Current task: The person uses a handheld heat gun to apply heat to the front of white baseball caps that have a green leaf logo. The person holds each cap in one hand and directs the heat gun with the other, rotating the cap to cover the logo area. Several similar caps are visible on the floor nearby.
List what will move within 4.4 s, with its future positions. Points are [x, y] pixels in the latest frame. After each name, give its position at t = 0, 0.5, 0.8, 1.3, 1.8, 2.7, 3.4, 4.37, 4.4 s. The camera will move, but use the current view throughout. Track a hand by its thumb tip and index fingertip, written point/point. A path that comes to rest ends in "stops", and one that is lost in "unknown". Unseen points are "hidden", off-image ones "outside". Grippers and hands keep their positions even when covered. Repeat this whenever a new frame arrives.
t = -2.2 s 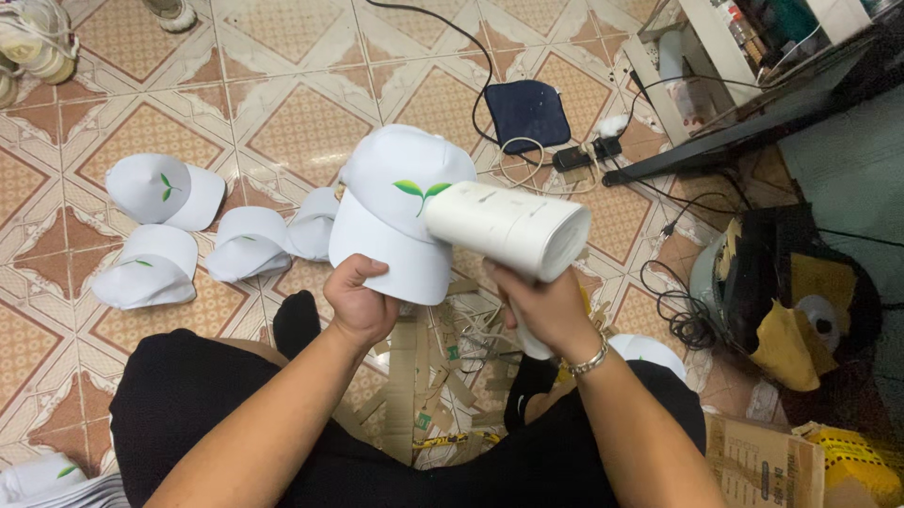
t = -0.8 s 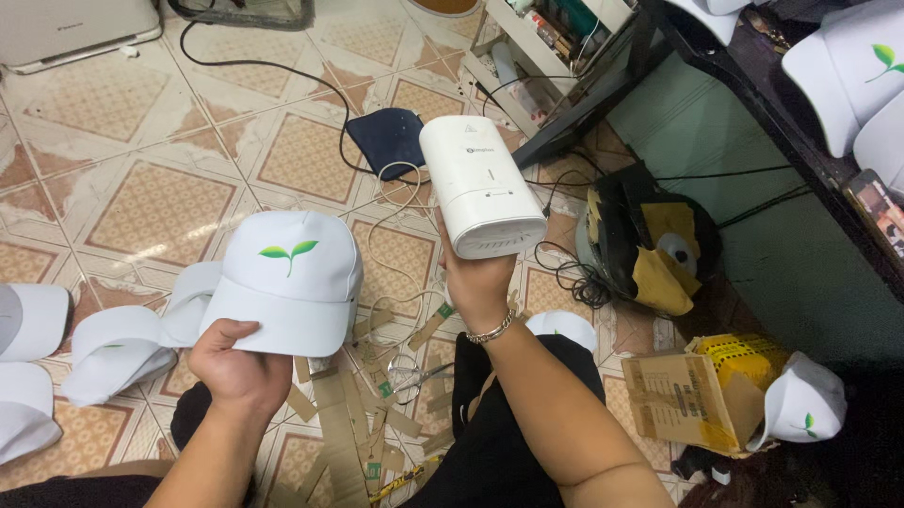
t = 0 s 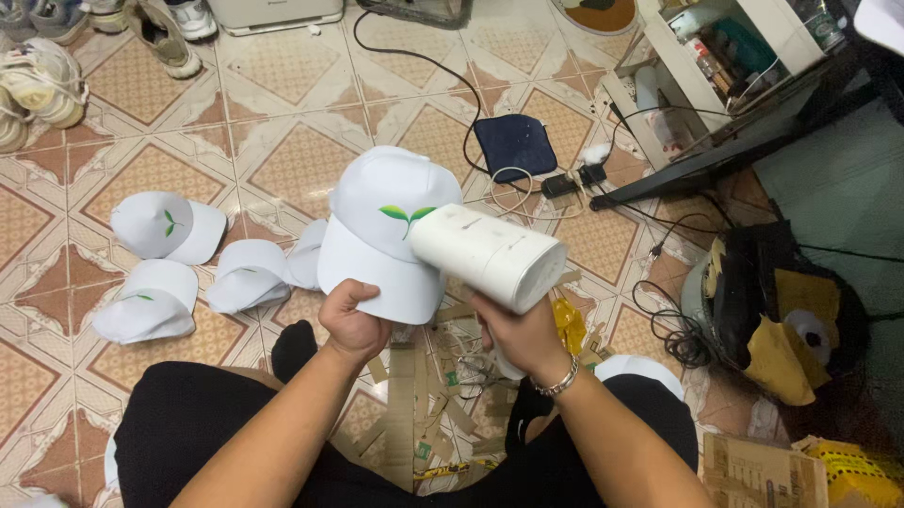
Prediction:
white handheld heat gun: [490, 262] [507, 261] [507, 261] [506, 262] [512, 254] [514, 254] [505, 261] [513, 252] [515, 252]
right hand: [475, 297]/[476, 283] [484, 293]/[484, 282] [485, 291]/[486, 284] [487, 293]/[488, 287] [492, 283]/[493, 280] [491, 282]/[493, 279] [486, 291]/[487, 283] [490, 282]/[493, 275] [492, 280]/[495, 273]

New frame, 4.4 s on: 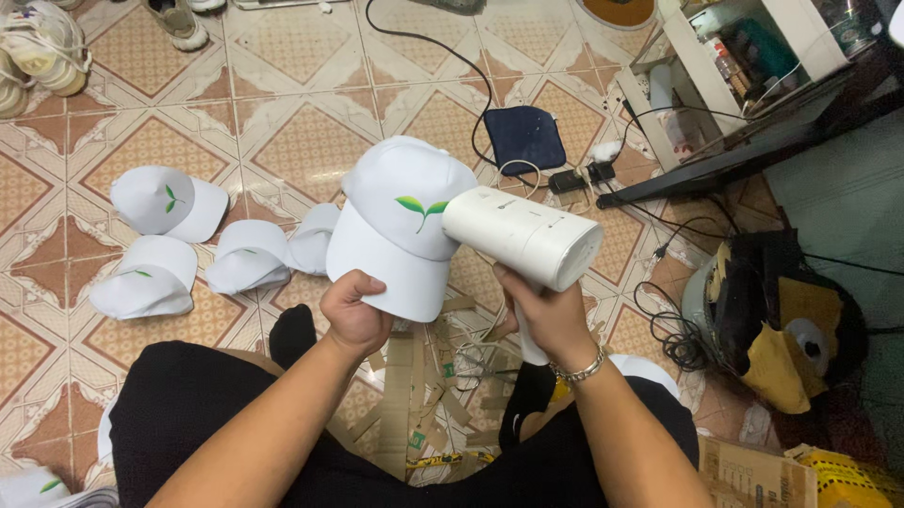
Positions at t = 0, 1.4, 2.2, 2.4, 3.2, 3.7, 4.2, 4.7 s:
white cap with green leaf logo: [400, 226] [399, 225] [401, 226] [395, 219] [358, 199] [353, 209] [361, 209] [369, 213]
white handheld heat gun: [523, 247] [531, 242] [527, 246] [514, 255] [526, 260] [509, 264] stops
left hand: [373, 281]/[393, 242] [364, 278]/[387, 234] [367, 279]/[390, 236] [362, 270]/[381, 226] [414, 247]/[414, 221] [416, 250]/[424, 223] [420, 261]/[423, 219] [425, 262]/[434, 230]
right hand: [499, 275]/[501, 268] [503, 266]/[504, 260] [500, 273]/[502, 264] [491, 283]/[493, 275] [534, 288]/[509, 299] [523, 290]/[499, 303] stops

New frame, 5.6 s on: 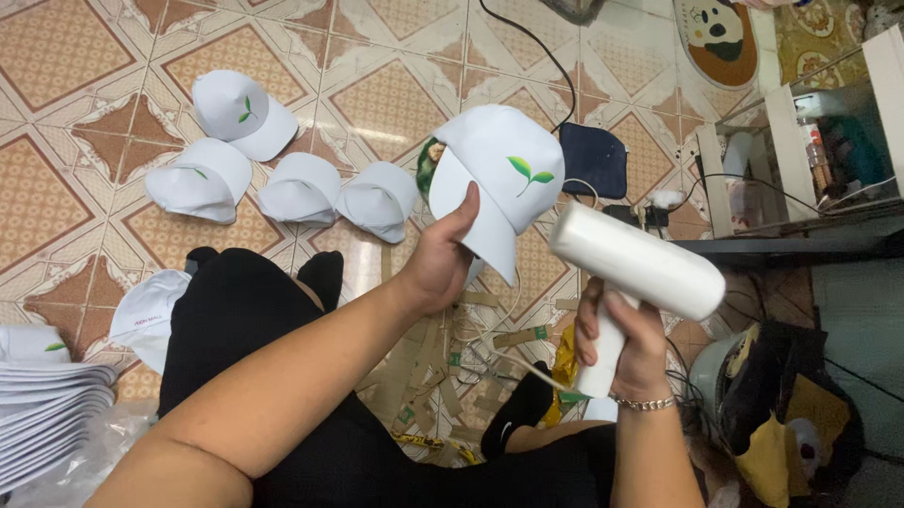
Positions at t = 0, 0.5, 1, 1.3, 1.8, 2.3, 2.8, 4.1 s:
white cap with green leaf logo: [494, 183] [510, 198] [502, 199] [497, 201] [498, 201] [498, 200] [495, 188] [463, 118]
white handheld heat gun: [633, 272] [658, 262] [660, 265] [631, 275] [639, 272] [646, 266] [630, 266] [695, 279]
left hand: [468, 189]/[502, 183] [466, 206]/[494, 192] [460, 206]/[487, 191] [456, 206]/[482, 191] [460, 229]/[484, 207] [459, 239]/[487, 212] [459, 245]/[484, 217] [436, 149]/[451, 126]
right hand: [610, 298]/[587, 289] [597, 287]/[601, 280] [591, 290]/[595, 282] [570, 304]/[574, 292] [571, 300]/[574, 288] [572, 289]/[573, 282] [559, 287]/[557, 285] [614, 260]/[607, 268]

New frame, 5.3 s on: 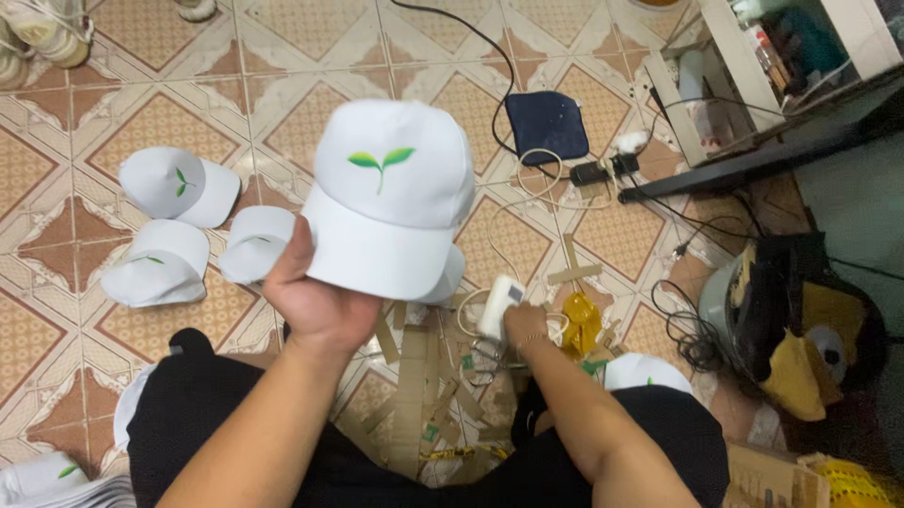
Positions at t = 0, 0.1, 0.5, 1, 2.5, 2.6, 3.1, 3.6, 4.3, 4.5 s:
white cap with green leaf logo: [387, 198] [398, 207] [450, 221] [569, 430] outside outside outside outside outside outside
white handheld heat gun: [500, 308] [500, 321] [496, 350] stops
left hand: [292, 219]/[347, 184] [303, 226]/[356, 195] [374, 251]/[409, 215] [449, 452]/[504, 415] outside outside outside outside outside outside
right hand: [511, 318]/[514, 315] [508, 328]/[512, 326] [469, 294]/[473, 275] [608, 447]/[696, 446] outside outside outside outside outside outside

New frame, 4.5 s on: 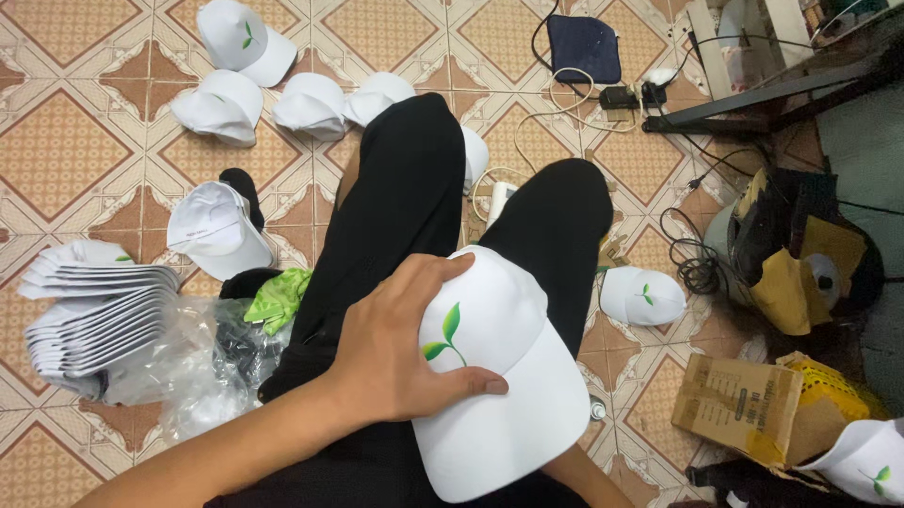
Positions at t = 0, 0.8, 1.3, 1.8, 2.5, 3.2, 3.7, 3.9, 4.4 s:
white cap with green leaf logo: [494, 370] [495, 332] [480, 249] [454, 21] [436, 76] [479, 77] [471, 72] [471, 92] [471, 74]
white handheld heat gun: [500, 202] [500, 202] [500, 202] [500, 202] [497, 247] [610, 139] [568, 123] [578, 119] [618, 109]
left hand: [505, 393]/[466, 257] [473, 350]/[422, 228] [441, 349]/[452, 289] [419, 56]/[443, 32] [413, 120]/[424, 101] [466, 153]/[469, 141] [451, 149]/[471, 118] [448, 170]/[466, 148] [442, 138]/[466, 101]
right hand: [453, 389]/[464, 366] [537, 312]/[554, 318] [508, 284]/[515, 287] [539, 162]/[553, 144] [511, 272]/[517, 266] [574, 190]/[578, 183] [542, 172]/[551, 162] [547, 166]/[558, 154] [575, 159]/[587, 145]

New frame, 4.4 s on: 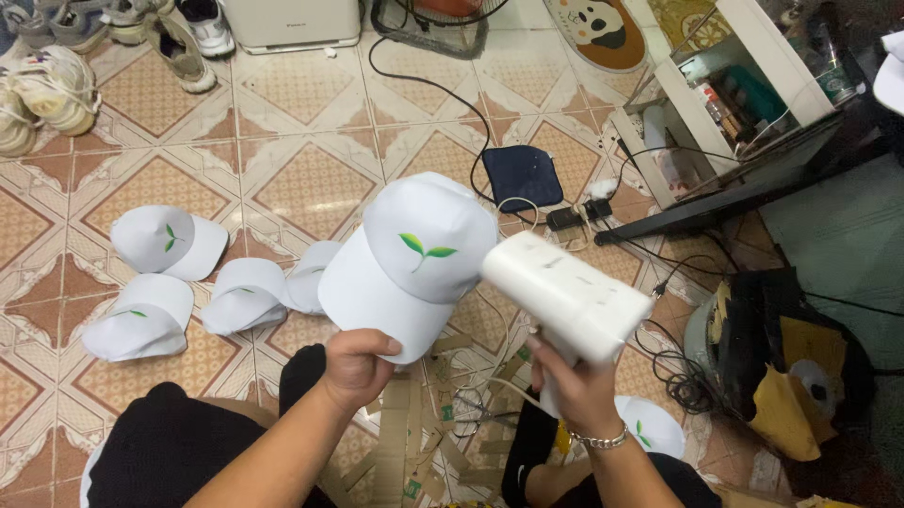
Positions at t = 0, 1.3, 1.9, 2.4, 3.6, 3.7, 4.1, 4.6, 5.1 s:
white cap with green leaf logo: [410, 264] [399, 267] [399, 277] [394, 280] [396, 289] stops
white handheld heat gun: [566, 303] [650, 293] [627, 287] [618, 306] [609, 319] stops
left hand: [389, 343]/[408, 287] [360, 329]/[376, 266] [364, 330]/[377, 270] [360, 333]/[376, 270] [360, 337]/[377, 276] stops
right hand: [533, 342]/[541, 321] [625, 339]/[616, 339] [632, 303]/[614, 319] [629, 337]/[611, 365] [621, 354]/[607, 381] stops

